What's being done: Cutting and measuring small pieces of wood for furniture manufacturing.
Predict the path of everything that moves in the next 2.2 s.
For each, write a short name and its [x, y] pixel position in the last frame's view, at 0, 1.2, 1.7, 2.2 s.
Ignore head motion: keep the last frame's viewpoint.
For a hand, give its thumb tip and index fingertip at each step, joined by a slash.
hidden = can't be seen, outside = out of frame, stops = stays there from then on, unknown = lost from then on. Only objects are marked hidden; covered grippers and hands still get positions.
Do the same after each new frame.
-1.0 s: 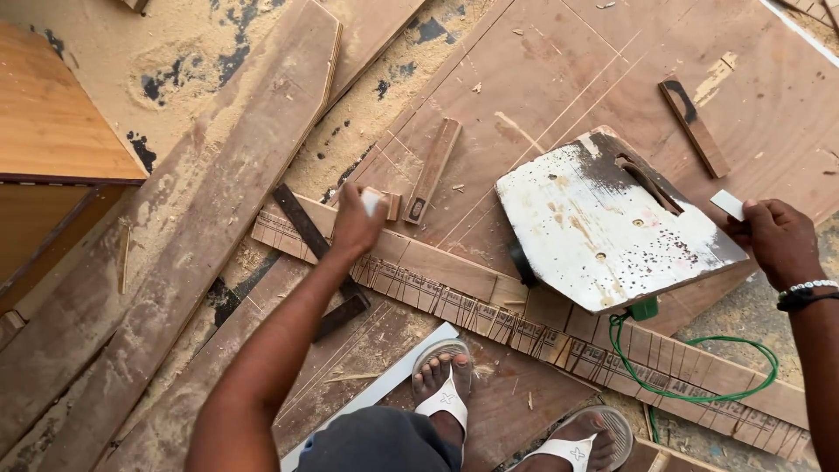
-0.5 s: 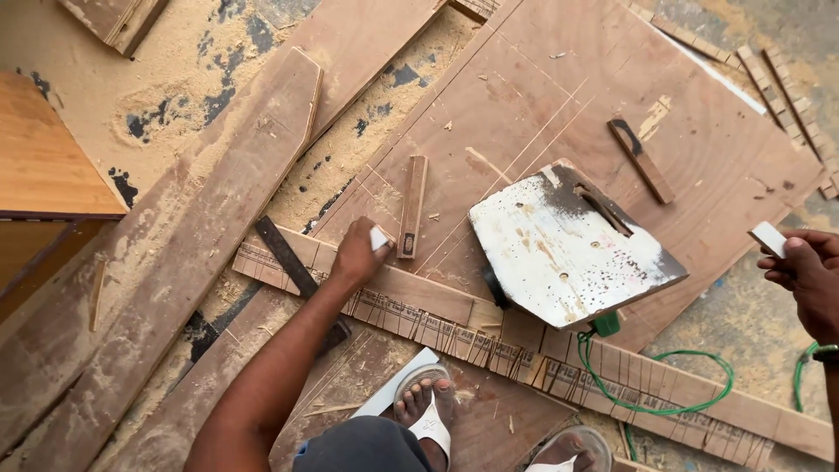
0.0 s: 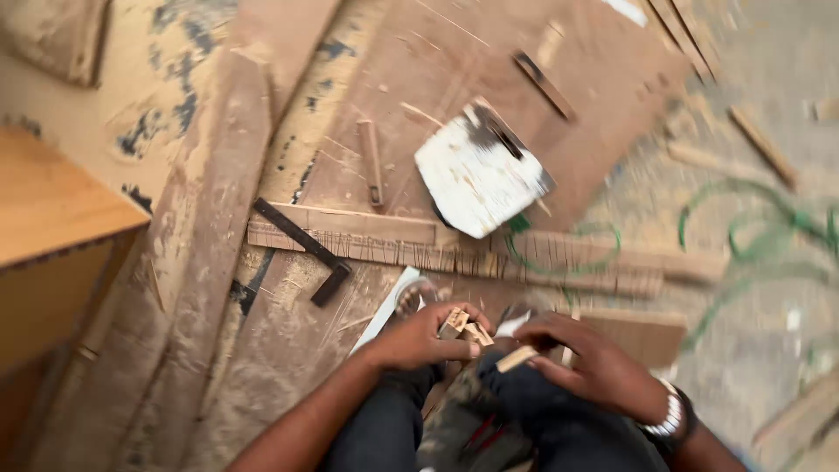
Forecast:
bunch of small wood pieces: [464, 328] outside [518, 470] outside
short rectangular plywood board: [627, 338] [627, 338] [617, 339] [639, 381]
left hand: [471, 342]/[477, 321] outside outside/[527, 455] outside/[488, 457]
right hand: [536, 361]/[522, 336] [597, 445]/[606, 429] [606, 332]/[608, 316] [709, 427]/[688, 398]

